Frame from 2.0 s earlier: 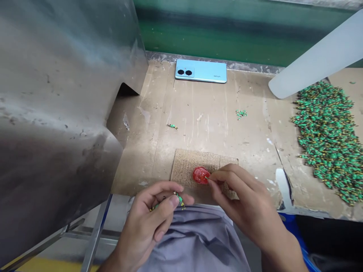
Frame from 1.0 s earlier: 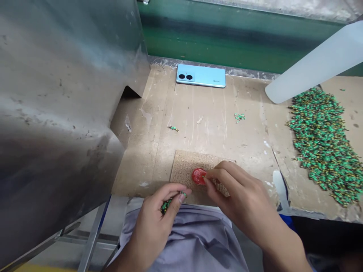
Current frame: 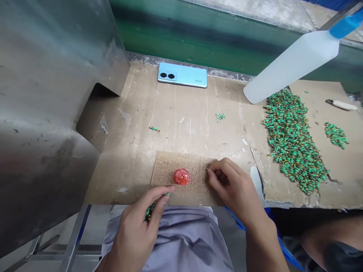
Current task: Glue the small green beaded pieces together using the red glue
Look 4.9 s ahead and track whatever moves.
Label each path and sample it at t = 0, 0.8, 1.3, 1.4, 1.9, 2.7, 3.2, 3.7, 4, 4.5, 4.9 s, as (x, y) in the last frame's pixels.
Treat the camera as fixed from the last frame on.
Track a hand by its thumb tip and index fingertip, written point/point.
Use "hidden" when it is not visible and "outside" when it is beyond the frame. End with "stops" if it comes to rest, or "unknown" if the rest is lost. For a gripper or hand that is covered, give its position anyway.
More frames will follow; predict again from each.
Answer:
bunch of green and gold beaded pieces: (150, 212) (143, 227) (142, 238) (142, 238) (143, 239) (146, 240) (146, 242) (150, 244) (151, 243) (152, 246) (148, 247)
green beaded piece with gold ends: (168, 195) (176, 225) (176, 232) (177, 233) (179, 237) (181, 244) (180, 247) (183, 249) (184, 253) stops
tiny green bead part: (208, 168) (190, 221) hidden hidden hidden hidden hidden hidden hidden hidden hidden
left hand: (165, 196)/(173, 191) (176, 218)/(175, 217) (180, 225)/(180, 226) (181, 227)/(180, 227) (183, 230)/(183, 232) (183, 237)/(184, 240) (179, 243)/(181, 241) (188, 246)/(186, 242) (189, 250)/(185, 248) (193, 254)/(188, 253) (185, 248)/(183, 252)
right hand: (212, 170)/(211, 177) (197, 218)/(195, 227) (180, 227)/(181, 238) (182, 228)/(181, 240) (185, 231)/(183, 246) (187, 242)/(183, 253) (184, 242)/(182, 254) (185, 240)/(188, 254) (186, 244)/(190, 259) (188, 250)/(185, 262) (185, 260)/(181, 262)

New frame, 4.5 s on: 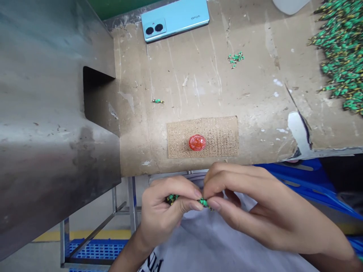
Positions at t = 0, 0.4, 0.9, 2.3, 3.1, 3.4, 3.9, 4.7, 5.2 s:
bunch of green and gold beaded pieces: (171, 199) (169, 200) (171, 203) (171, 207) (173, 203) (173, 202) (177, 204) (176, 205) (175, 202)
green beaded piece with gold ends: (204, 202) (202, 202) (200, 200) (199, 198) (199, 198) (200, 197) (203, 194) stops
left hand: (211, 203)/(206, 202) (204, 200)/(202, 202) (210, 199)/(206, 198) (192, 196)/(198, 201) (199, 198)/(200, 202) (198, 196)/(199, 201) (201, 196)/(209, 198) (199, 196)/(206, 199) (198, 195)/(199, 197)
right hand: (208, 201)/(206, 210) (206, 208)/(202, 210) (208, 206)/(204, 209) (204, 205)/(198, 205) (206, 205)/(208, 210) (205, 206)/(206, 214) (208, 197)/(209, 207) (207, 195)/(209, 201) (204, 198)/(209, 205)

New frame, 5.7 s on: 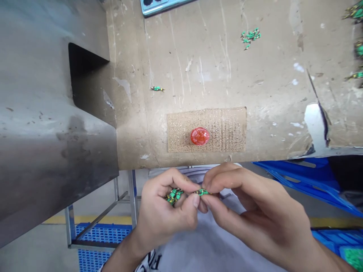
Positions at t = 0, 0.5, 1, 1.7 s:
bunch of green and gold beaded pieces: (175, 196) (177, 196) (173, 203) (173, 205)
green beaded piece with gold ends: (202, 192) (202, 190) (208, 200) (210, 207)
left hand: (203, 194)/(198, 201) (198, 191)/(196, 200) (215, 203)/(207, 201) (213, 211)/(208, 208)
right hand: (206, 200)/(211, 203) (203, 197)/(208, 196) (206, 194)/(212, 201) (205, 216)/(211, 213)

